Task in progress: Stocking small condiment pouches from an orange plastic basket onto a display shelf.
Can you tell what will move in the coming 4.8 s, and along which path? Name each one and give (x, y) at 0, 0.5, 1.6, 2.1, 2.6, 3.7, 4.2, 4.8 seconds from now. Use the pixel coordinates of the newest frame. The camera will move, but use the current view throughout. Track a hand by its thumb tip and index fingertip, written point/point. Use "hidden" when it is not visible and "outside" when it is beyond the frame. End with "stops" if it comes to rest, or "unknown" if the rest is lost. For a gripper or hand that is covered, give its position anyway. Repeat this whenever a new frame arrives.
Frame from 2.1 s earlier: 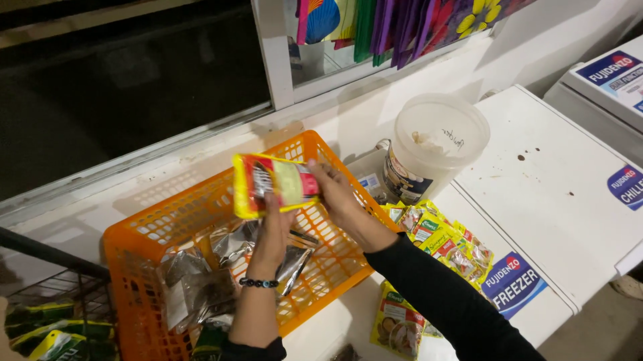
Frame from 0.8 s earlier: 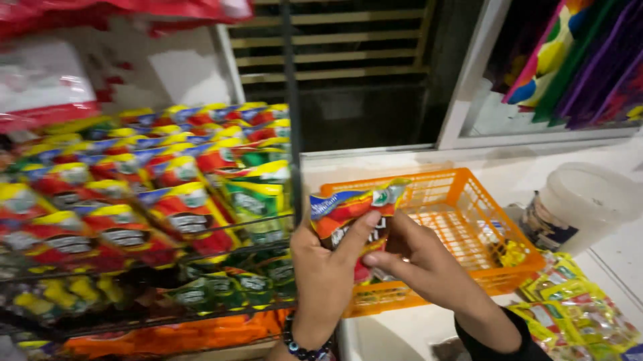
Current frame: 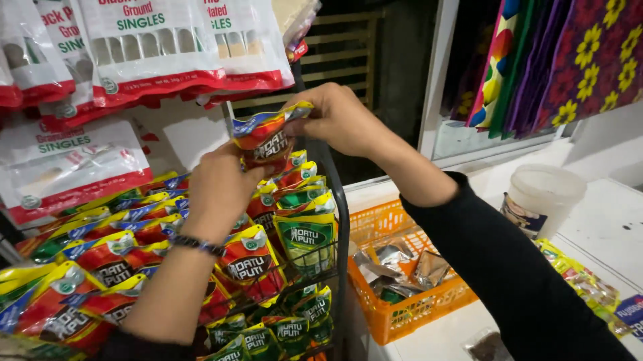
red Datu Puti pouch: (269, 140) (272, 137) (310, 169) stops
green Datu Puti pouch: (392, 296) (392, 296) (392, 296) (392, 296) (392, 296) (386, 332) (394, 310) (430, 266)
left hand: (268, 168)/(252, 147) (272, 166)/(269, 146) (250, 169)/(242, 165) outside/(403, 341) outside (375, 320)/(372, 323) (392, 298)/(387, 300) (413, 233)/(421, 225)
right hand: (291, 132)/(279, 119) (292, 137)/(288, 123) (300, 154)/(291, 139) (504, 271)/(501, 268) outside (408, 319)/(406, 321) (414, 317)/(400, 307) (461, 259)/(441, 278)

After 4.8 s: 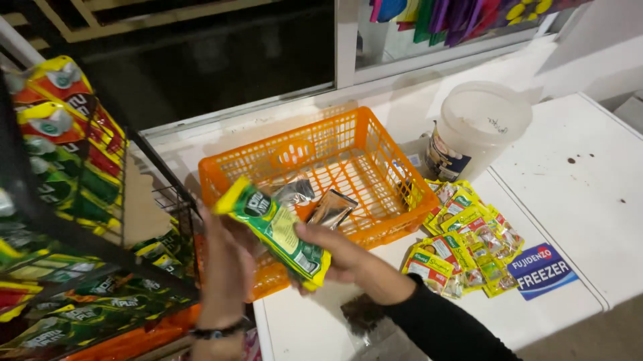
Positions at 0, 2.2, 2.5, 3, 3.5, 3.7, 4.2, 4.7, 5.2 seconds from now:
green Datu Puti pouch: (274, 233) outside outside outside outside outside outside hidden hidden
left hand: (199, 215)/(246, 189) outside outside outside outside outside outside outside outside/(376, 359)
right hand: (300, 232)/(279, 251) outside outside outside outside outside outside (387, 325)/(384, 321) outside/(393, 335)

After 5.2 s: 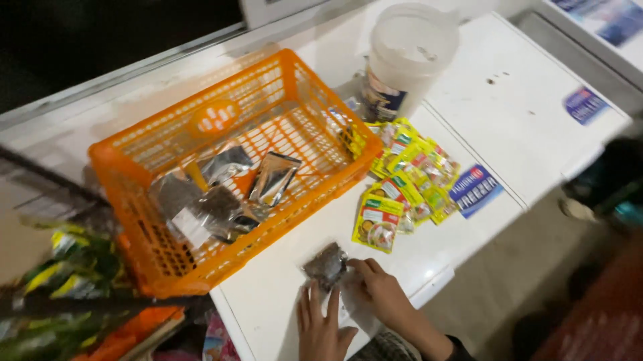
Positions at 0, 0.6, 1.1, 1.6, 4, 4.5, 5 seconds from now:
clear packet of dark spice: (330, 269) (331, 272) (281, 203) (224, 201) outside outside outside
left hand: (354, 329)/(338, 288) (334, 298)/(330, 296) (196, 209)/(201, 204) (188, 208)/(171, 205) unknown
right hand: (356, 288)/(349, 263) (359, 286)/(340, 269) (297, 192)/(295, 185) (218, 196)/(215, 192) outside outside outside

